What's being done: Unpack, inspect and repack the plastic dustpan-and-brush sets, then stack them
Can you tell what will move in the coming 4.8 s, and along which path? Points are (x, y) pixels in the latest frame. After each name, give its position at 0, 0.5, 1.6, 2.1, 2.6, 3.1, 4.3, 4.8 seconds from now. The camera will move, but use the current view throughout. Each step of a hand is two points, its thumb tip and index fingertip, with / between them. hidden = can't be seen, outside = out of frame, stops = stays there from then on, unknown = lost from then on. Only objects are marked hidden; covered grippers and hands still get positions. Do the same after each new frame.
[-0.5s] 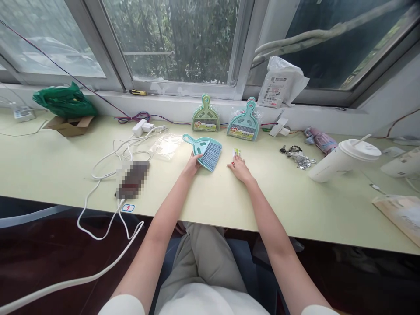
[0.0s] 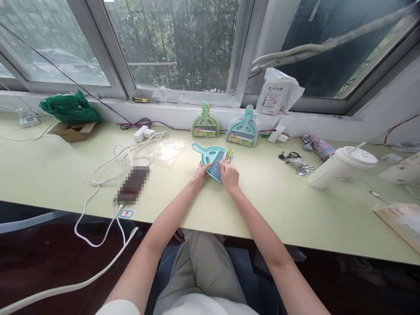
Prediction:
teal plastic dustpan: (212, 158) (213, 157) (227, 157) (228, 158) (225, 160) (218, 166) (217, 160) (219, 155)
teal hand brush with blue bristles: (214, 162) (213, 160) (227, 158) (227, 158) (223, 161) (216, 166) (216, 160) (218, 155)
colourful paper label: (228, 157) (219, 163) (232, 162) (234, 161) (231, 163) (226, 167) (222, 164) (224, 161)
clear plastic bag: (168, 151) (168, 151) (199, 161) (195, 169) (184, 164) (176, 164) (201, 145) (200, 142)
left hand: (213, 163)/(210, 158) (216, 169)/(210, 158) (194, 162)/(194, 157) (193, 164)/(196, 161) (203, 170)/(205, 172) (188, 168)/(194, 164) (199, 169)/(212, 154) (195, 153)/(189, 149)
right hand: (222, 163)/(220, 159) (221, 166)/(225, 154) (234, 163)/(237, 160) (235, 162)/(238, 160) (233, 162)/(235, 159) (228, 167)/(229, 163) (222, 165)/(224, 164) (225, 162)/(226, 162)

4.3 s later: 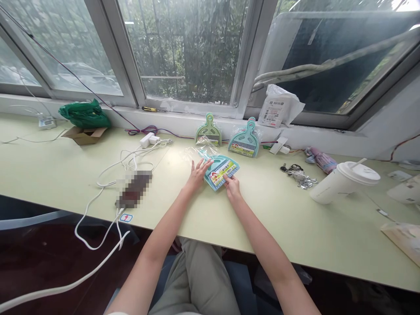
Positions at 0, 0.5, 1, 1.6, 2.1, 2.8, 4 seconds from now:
teal plastic dustpan: (219, 169) (220, 164) (221, 162) (222, 161) (218, 160) (225, 161) (225, 160)
teal hand brush with blue bristles: (218, 169) (220, 164) (221, 163) (222, 161) (218, 160) (225, 161) (225, 161)
colourful paper label: (222, 172) (225, 169) (228, 168) (229, 166) (225, 167) (230, 168) (229, 169)
clear plastic bag: (203, 153) (204, 150) (210, 156) (220, 152) (214, 151) (221, 154) (225, 158)
left hand: (200, 176)/(213, 162) (198, 160)/(192, 156) (214, 171)/(216, 164) (202, 161)/(190, 155) (213, 172)/(218, 167) (219, 171)/(206, 160) (219, 168)/(218, 165)
right hand: (223, 174)/(225, 173) (226, 171)/(228, 171) (227, 171)/(228, 169) (228, 169)/(229, 168) (224, 170)/(224, 169) (230, 170)/(232, 167) (231, 171)/(232, 168)

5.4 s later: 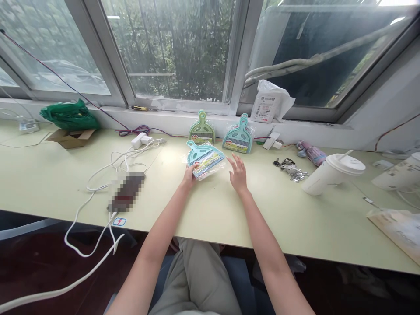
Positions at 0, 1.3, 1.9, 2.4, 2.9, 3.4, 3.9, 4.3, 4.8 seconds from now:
teal plastic dustpan: (204, 157) (207, 149) (200, 132) stops
teal hand brush with blue bristles: (204, 157) (207, 151) (200, 134) stops
colourful paper label: (207, 164) (206, 158) (201, 141) stops
clear plastic bag: (207, 162) (207, 152) (200, 134) stops
teal plastic dustpan: (238, 137) (238, 137) (238, 137) (238, 137) (238, 137) (238, 137) (238, 137) (236, 138) (225, 150)
teal hand brush with blue bristles: (238, 139) (238, 139) (238, 139) (238, 139) (238, 139) (238, 139) (238, 139) (236, 140) (225, 151)
colourful paper label: (235, 146) (235, 146) (235, 146) (235, 146) (235, 146) (235, 146) (235, 146) (235, 148) (222, 160)
clear plastic bag: (238, 136) (238, 136) (238, 136) (238, 136) (238, 136) (238, 136) (238, 136) (236, 138) (223, 152)
left hand: (199, 165)/(196, 160) (193, 161)/(194, 156) (191, 143)/(187, 135) (190, 143)/(187, 135) (190, 143)/(187, 136) (192, 144)/(183, 135) (184, 159)/(179, 154) (187, 163)/(188, 156) (193, 157)/(196, 157)
right hand: (230, 170)/(228, 159) (218, 159)/(220, 154) (209, 141)/(214, 133) (207, 140)/(212, 133) (208, 142)/(213, 131) (206, 143)/(213, 130) (249, 149)/(254, 146) (248, 147)/(249, 146) (238, 161)/(243, 161)

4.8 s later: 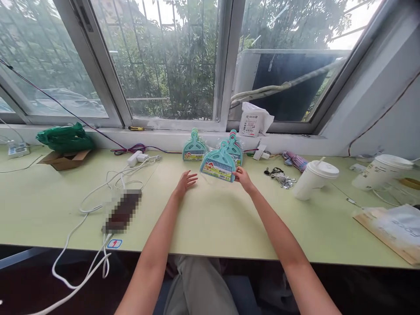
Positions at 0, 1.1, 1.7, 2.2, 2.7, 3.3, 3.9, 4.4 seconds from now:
teal plastic dustpan: (219, 163) (193, 176) (192, 174) (194, 175) (199, 174) (206, 175) (214, 174) (213, 179)
teal hand brush with blue bristles: (219, 164) (193, 176) (192, 174) (195, 175) (199, 174) (206, 176) (214, 175) (213, 180)
colourful paper label: (217, 172) (197, 181) (196, 177) (198, 179) (201, 179) (209, 181) (218, 179) (219, 185)
clear plastic bag: (218, 165) (192, 177) (191, 175) (193, 176) (198, 175) (204, 178) (213, 177) (212, 175)
bagged green dustpan-and-brush set: (234, 151) (227, 158) (230, 148) stops
left hand: (190, 172)/(193, 171) (191, 180)/(187, 175) (188, 179)/(186, 176) (189, 178)/(187, 176) (189, 176)/(193, 175) (199, 180)/(197, 175) (201, 176)/(201, 172) (192, 175)/(194, 174)
right hand: (232, 172)/(237, 173) (232, 172)/(229, 172) (232, 156)/(232, 155) (233, 153)/(232, 149) (227, 165)/(221, 166) (218, 185)/(218, 190) (222, 181)/(226, 177) (224, 183)/(226, 179)

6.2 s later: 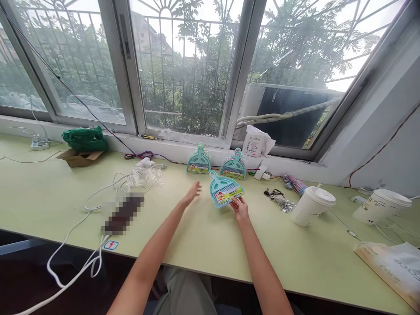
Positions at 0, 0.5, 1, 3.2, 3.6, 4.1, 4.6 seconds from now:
teal plastic dustpan: (224, 189) (209, 191) (221, 207) (201, 196) (219, 205) (216, 204) (216, 200)
teal hand brush with blue bristles: (224, 190) (210, 193) (216, 208) hidden (216, 210) (214, 209) (212, 203)
colourful paper label: (229, 195) (261, 199) (276, 213) stops
left hand: (205, 184)/(205, 184) (202, 190)/(200, 188) (210, 195)/(213, 195) (188, 194)/(188, 195) (204, 203)/(205, 206) (203, 201)/(206, 202) (202, 192)/(203, 185)
right hand: (232, 198)/(236, 195) (248, 195)/(242, 199) (220, 194)/(221, 192) unknown

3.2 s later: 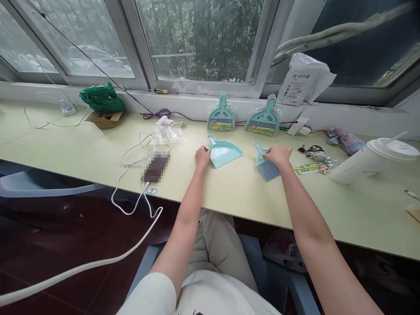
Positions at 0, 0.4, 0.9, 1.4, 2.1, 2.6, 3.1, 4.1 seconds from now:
teal plastic dustpan: (223, 152) (243, 161) (240, 160) (240, 156) (228, 145) (223, 144) (227, 146) (237, 147)
teal hand brush with blue bristles: hidden (239, 165) (238, 164) (236, 159) (229, 148) (224, 147) (228, 149) (237, 148)
colourful paper label: (310, 169) (310, 169) (310, 169) (310, 169) (269, 153) (252, 152) (252, 145) (240, 154)
left hand: (209, 151)/(209, 151) (228, 158)/(229, 161) (226, 157)/(229, 158) (225, 148)/(226, 140) (222, 149)/(221, 145) (218, 147)/(216, 144) (223, 147)/(220, 144) (235, 155)/(232, 146)

